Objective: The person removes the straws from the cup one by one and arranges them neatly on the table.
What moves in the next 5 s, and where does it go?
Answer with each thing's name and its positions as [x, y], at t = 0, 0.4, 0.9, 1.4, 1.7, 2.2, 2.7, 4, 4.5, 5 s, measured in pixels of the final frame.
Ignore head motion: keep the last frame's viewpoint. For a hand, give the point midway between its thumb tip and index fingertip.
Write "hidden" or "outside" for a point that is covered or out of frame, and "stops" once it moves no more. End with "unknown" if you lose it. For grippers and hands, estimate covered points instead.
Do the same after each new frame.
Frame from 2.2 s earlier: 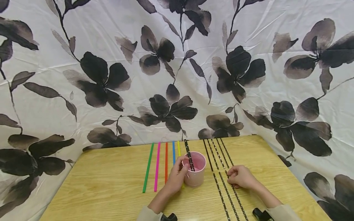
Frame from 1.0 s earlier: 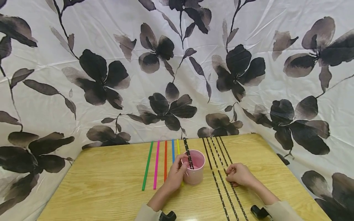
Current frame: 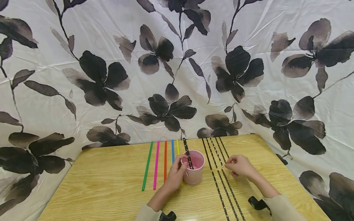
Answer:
right hand: [219, 164] [208, 143] [212, 160] [217, 177] [218, 177] [221, 177] [222, 176] [220, 175] [220, 168] [220, 174]

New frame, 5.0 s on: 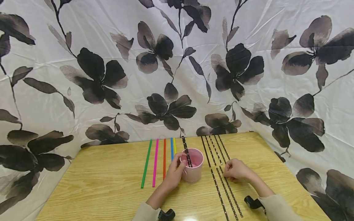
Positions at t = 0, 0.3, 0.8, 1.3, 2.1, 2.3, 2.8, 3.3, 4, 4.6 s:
right hand: [219, 173] [219, 175] [221, 176] [221, 175] [221, 176] [222, 176] [222, 176] [222, 172] [198, 147] [181, 144]

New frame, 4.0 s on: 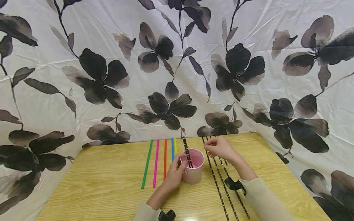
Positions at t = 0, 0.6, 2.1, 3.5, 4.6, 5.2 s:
black patterned paper straw: [189, 153] [189, 153] [189, 153] [233, 165] [243, 190] [242, 192]
right hand: [199, 147] [181, 143] [179, 139] [222, 148] [228, 174] [228, 177]

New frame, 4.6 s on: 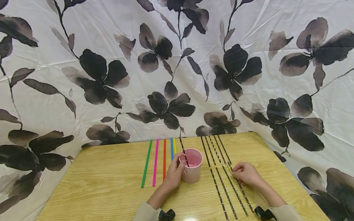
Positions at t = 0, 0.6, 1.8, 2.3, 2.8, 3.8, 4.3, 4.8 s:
right hand: [227, 172] [226, 175] [225, 175] [226, 176] [227, 175] [201, 144] [180, 140] [175, 141]

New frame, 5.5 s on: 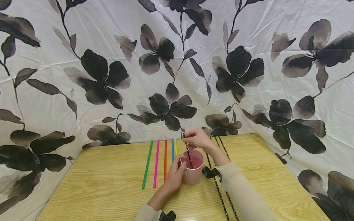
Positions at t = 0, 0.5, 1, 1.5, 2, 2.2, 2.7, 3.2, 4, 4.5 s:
black patterned paper straw: [189, 154] [200, 131] [220, 136] [231, 153] [239, 167] [241, 173] [246, 184] [249, 190] stops
right hand: [178, 139] [196, 115] [213, 114] [221, 131] [225, 146] [226, 152] [230, 163] [231, 169] [230, 172] [231, 173]

